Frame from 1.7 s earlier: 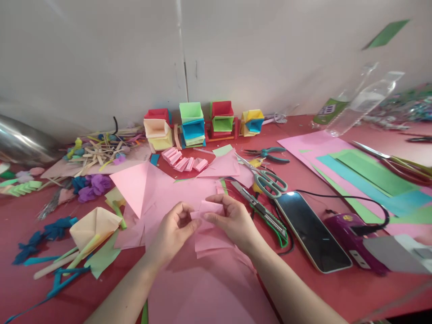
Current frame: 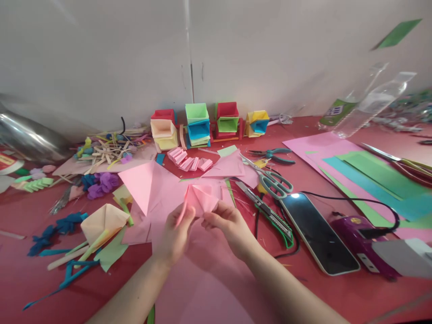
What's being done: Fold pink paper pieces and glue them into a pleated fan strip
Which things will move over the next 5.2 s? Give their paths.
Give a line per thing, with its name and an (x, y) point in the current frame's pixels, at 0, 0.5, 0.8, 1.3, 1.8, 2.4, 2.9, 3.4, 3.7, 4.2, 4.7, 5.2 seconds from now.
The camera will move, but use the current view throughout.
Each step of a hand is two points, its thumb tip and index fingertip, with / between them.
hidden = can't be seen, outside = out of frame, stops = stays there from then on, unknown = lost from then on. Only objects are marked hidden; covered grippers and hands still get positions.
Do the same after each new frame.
folded pink paper piece: (198, 202) (198, 204) (199, 213) (201, 217) (202, 218) (202, 217) (201, 221) (203, 223) (201, 223) (199, 221) (198, 225) (199, 226)
right hand: (204, 213)/(206, 216) (204, 213)/(205, 207) (208, 209)/(209, 212) (211, 207)/(209, 208) (211, 208)/(212, 211) (213, 205)/(211, 201) (215, 209)/(215, 212) (217, 211)/(218, 215) (217, 211)/(218, 215) (212, 210)/(213, 213) (211, 213)/(214, 209) (213, 213)/(216, 216)

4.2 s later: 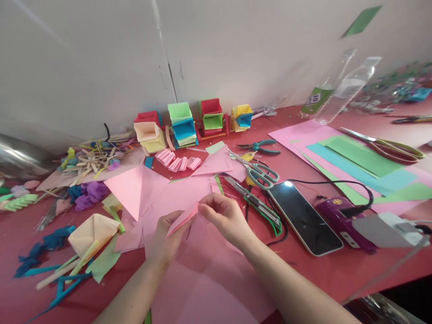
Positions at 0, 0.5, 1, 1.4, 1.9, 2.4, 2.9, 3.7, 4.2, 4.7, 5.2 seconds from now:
folded pink paper piece: (188, 220) (188, 224) (189, 225) (190, 222) (199, 212) (200, 215) (201, 215) (199, 212) (193, 208) (186, 207) (183, 211)
left hand: (194, 215)/(198, 217) (195, 224)/(198, 216) (194, 229)/(199, 217) (196, 219)/(200, 226) (203, 222)/(202, 227) (202, 221)/(201, 221) (203, 229)/(203, 227) (199, 215)/(200, 222) (194, 211)/(195, 216) (190, 213)/(188, 225) (190, 213)/(191, 217)
right hand: (199, 207)/(201, 210) (197, 210)/(202, 207) (200, 210)/(203, 212) (201, 209)/(204, 214) (210, 197)/(214, 204) (199, 214)/(203, 216) (202, 206)/(212, 210) (197, 208)/(202, 211) (194, 220)/(204, 219) (188, 223)/(204, 221) (193, 223)/(202, 227)

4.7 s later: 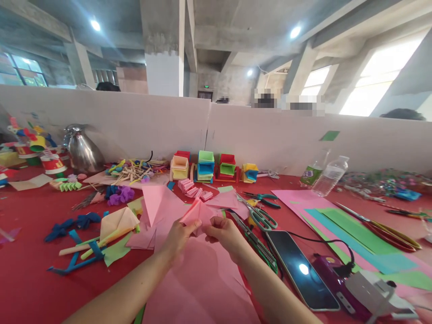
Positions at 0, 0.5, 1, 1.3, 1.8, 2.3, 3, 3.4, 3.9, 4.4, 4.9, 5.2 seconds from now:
folded pink paper piece: (200, 215) (196, 219) (193, 218) (199, 224) (209, 231) (211, 231) (204, 233) (212, 230) (211, 223) (201, 215) (201, 220) (204, 221)
left hand: (202, 221)/(197, 232) (202, 221)/(201, 226) (200, 221)/(198, 225) (210, 225)/(208, 232) (214, 236)/(213, 239) (215, 238)/(213, 246) unknown
right hand: (199, 226)/(210, 231) (201, 232)/(207, 239) (200, 232)/(205, 239) (207, 224)/(211, 233) (214, 220)/(217, 231) (219, 215)/(219, 223) (211, 222)/(213, 229) (216, 221)/(225, 230) (215, 220)/(217, 226) (203, 232)/(210, 241) (204, 229)/(208, 236) (211, 231)/(220, 236)

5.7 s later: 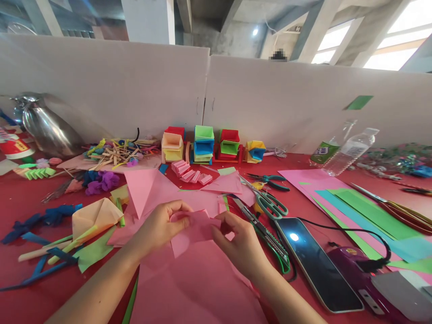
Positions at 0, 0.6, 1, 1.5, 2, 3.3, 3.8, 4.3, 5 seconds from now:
folded pink paper piece: (192, 230) (191, 242) (188, 239) (194, 233) (202, 209) (200, 212) (197, 213) (200, 217) (199, 219)
left hand: (195, 219)/(195, 219) (198, 229)/(197, 224) (195, 221)/(193, 225) (195, 216)/(196, 208) (202, 214)/(204, 228) (190, 203)/(200, 205) (192, 204)/(204, 207) (196, 208)/(203, 209) (200, 218)/(205, 217)
right hand: (217, 230)/(215, 233) (208, 232)/(222, 242) (211, 226)/(213, 236) (213, 221)/(218, 228) (211, 217)/(216, 211) (218, 216)/(217, 218) (217, 228)/(209, 222) (212, 227)/(204, 228) (215, 231)/(203, 233)

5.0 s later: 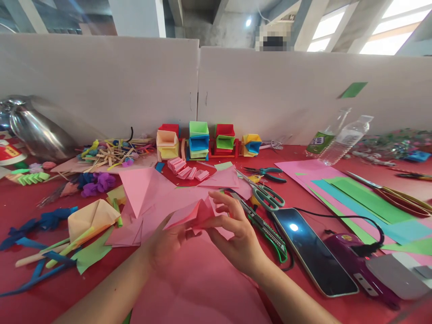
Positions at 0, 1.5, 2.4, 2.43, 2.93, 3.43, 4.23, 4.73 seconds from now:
folded pink paper piece: (195, 215) (199, 220) (209, 218) (209, 218) (209, 226) (209, 227) (207, 213) (207, 213)
left hand: (196, 214)/(201, 212) (203, 218)/(211, 219) (193, 207)/(195, 223) (193, 207)/(194, 224) (194, 208)/(203, 220) (192, 207)/(203, 222) (195, 206)/(192, 223) (199, 212)/(199, 224)
right hand: (212, 226)/(199, 229) (209, 218)/(208, 210) (209, 220)/(199, 212) (208, 221)/(198, 212) (202, 236)/(193, 218) (205, 236)/(190, 220) (214, 213)/(208, 211) (216, 209)/(222, 199)

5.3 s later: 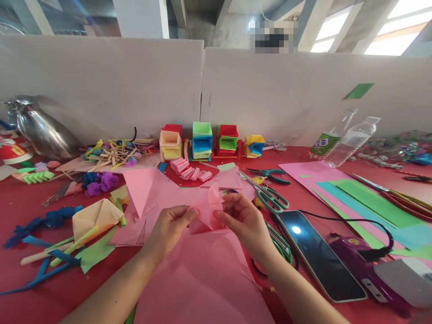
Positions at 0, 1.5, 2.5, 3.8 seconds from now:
folded pink paper piece: (208, 211) (207, 210) (215, 214) (217, 215)
left hand: (198, 207)/(190, 228) (200, 211)/(185, 228) (202, 215)/(201, 197) (202, 220)/(209, 213)
right hand: (218, 211)/(223, 202) (213, 223)/(215, 227) (230, 213)/(220, 213) (222, 220)/(214, 215)

